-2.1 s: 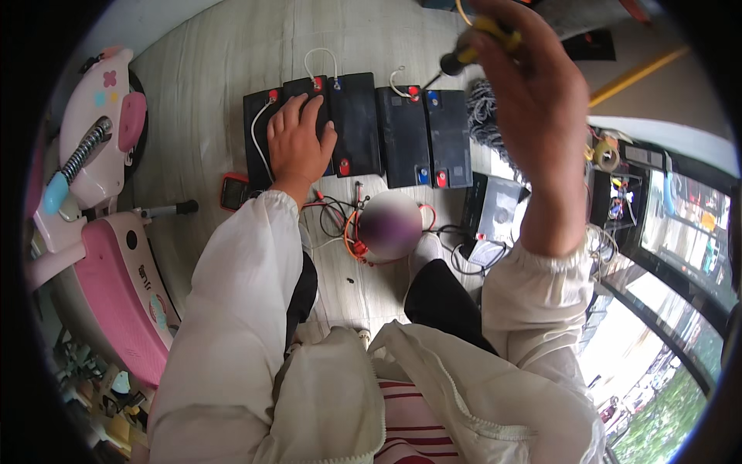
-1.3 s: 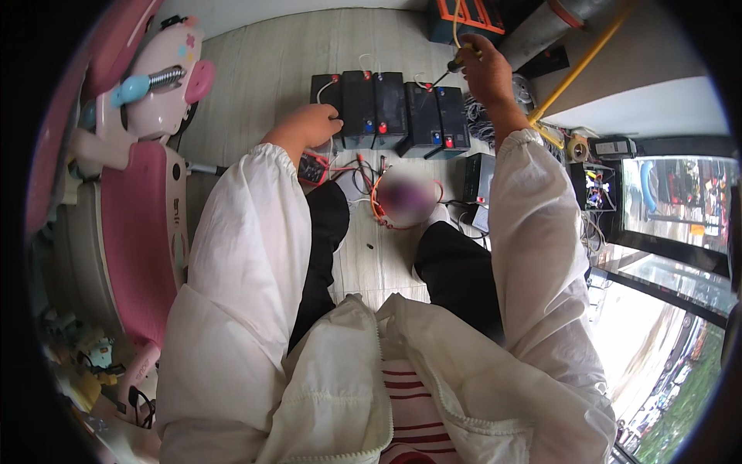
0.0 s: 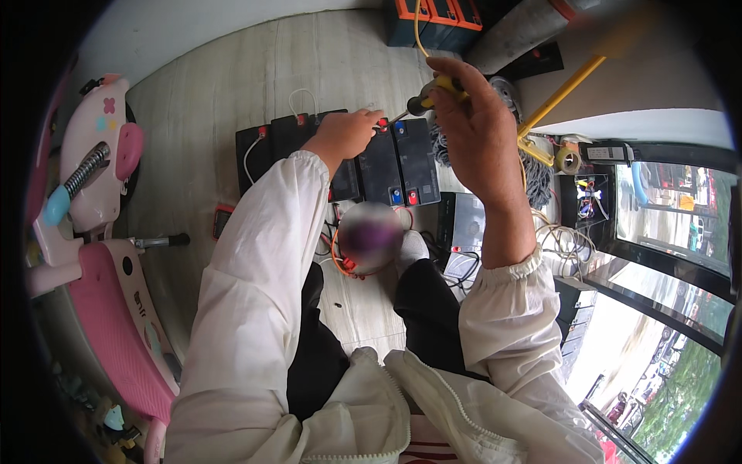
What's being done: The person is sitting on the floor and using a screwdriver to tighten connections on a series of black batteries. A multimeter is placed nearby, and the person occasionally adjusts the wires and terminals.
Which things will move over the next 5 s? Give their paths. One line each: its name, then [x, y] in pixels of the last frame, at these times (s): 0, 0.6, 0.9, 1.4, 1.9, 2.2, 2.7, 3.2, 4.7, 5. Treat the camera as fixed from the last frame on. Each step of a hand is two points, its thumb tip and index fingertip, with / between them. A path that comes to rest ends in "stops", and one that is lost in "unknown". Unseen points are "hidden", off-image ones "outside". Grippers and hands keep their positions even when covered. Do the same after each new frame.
yellow and black screwdriver: [424, 101] [422, 93] [414, 88] [411, 87] [415, 89] [413, 89] [413, 88] [416, 89] [419, 92] [421, 92]
short white jumper wire with ring terminals: [372, 111] [375, 145] [372, 150] [366, 147] [364, 146] [363, 146] [363, 146] [368, 145] [374, 129] [373, 127]
left hand: [368, 132]/[377, 118] [351, 168]/[363, 154] [356, 169]/[356, 163] [352, 166]/[344, 166] [351, 163]/[342, 164] [351, 163]/[341, 164] [351, 163]/[340, 165] [352, 163]/[344, 162] [375, 128]/[359, 137] [373, 130]/[367, 132]
right hand: [437, 92]/[433, 62] [426, 78]/[432, 51] [417, 72]/[446, 45] [415, 74]/[429, 43] [422, 84]/[435, 47] [427, 78]/[429, 41] [428, 80]/[429, 42] [427, 81]/[427, 45] [425, 90]/[429, 49] [429, 84]/[441, 47]

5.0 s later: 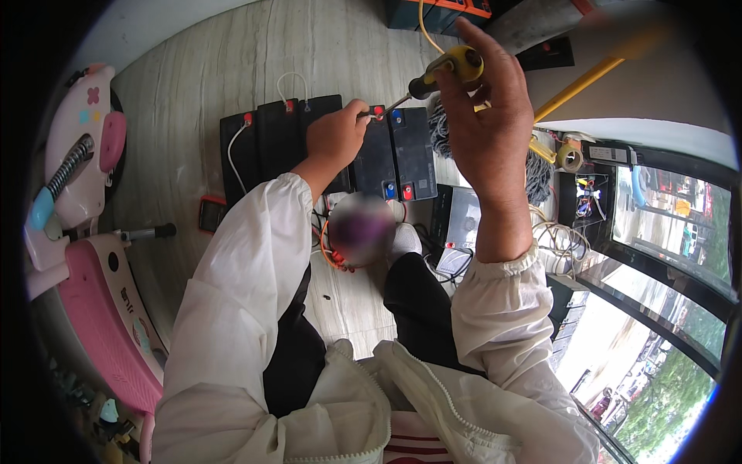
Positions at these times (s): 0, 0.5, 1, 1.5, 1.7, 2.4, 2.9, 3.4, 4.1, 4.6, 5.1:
yellow and black screwdriver: [425, 84] [414, 76] [418, 77] [414, 82] [423, 87] [413, 86] [417, 91] [419, 93] [427, 94] [432, 95] [436, 96]
right hand: [434, 76]/[452, 34] [428, 70]/[437, 29] [432, 68]/[439, 30] [431, 77]/[443, 38] [427, 83]/[447, 50] [419, 91]/[423, 37] [423, 93]/[435, 47] [422, 99]/[440, 65] [431, 99]/[451, 63] [440, 92]/[458, 58] [445, 94]/[461, 61]

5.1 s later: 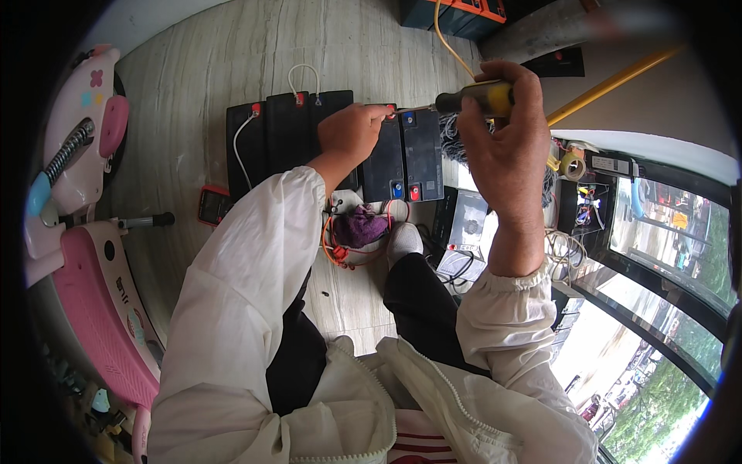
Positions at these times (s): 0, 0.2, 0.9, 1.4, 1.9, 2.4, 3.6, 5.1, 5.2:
yellow and black screwdriver: [458, 101] [461, 100] [477, 139] [449, 137] [411, 152] [407, 140] [403, 147] hidden hidden
short white jumper wire with ring terminals: [384, 116] [383, 113] [375, 109] [403, 129] [379, 152] [361, 152] [370, 154] [286, 137] [285, 137]
left hand: [381, 116]/[386, 111] [384, 114]/[386, 108] [376, 111]/[376, 104] [395, 136]/[403, 125] [377, 161]/[378, 154] [354, 162]/[357, 154] [355, 162]/[364, 156] [278, 143]/[281, 134] [278, 143]/[281, 134]
right hand: [468, 100]/[486, 69] [473, 99]/[490, 68] [494, 107]/[509, 88] [419, 134]/[425, 117] [395, 151]/[393, 147] [392, 139]/[391, 126] [385, 158]/[385, 150] [399, 113]/[409, 115] [398, 113]/[409, 115]

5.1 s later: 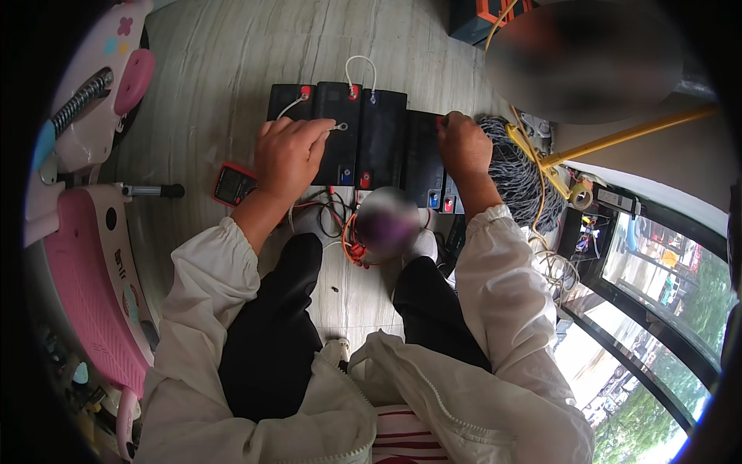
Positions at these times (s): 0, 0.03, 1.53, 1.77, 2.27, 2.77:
short white jumper wire with ring terminals: [334, 128] [334, 128] [348, 125] [352, 129] stops
left hand: [324, 133]/[330, 124] [324, 133]/[330, 124] [347, 135]/[336, 132] stops
right hand: [442, 124]/[450, 127] [441, 124]/[450, 127] [559, 119]/[577, 113] [548, 115]/[567, 108] [546, 113]/[563, 107] [543, 113]/[560, 107]

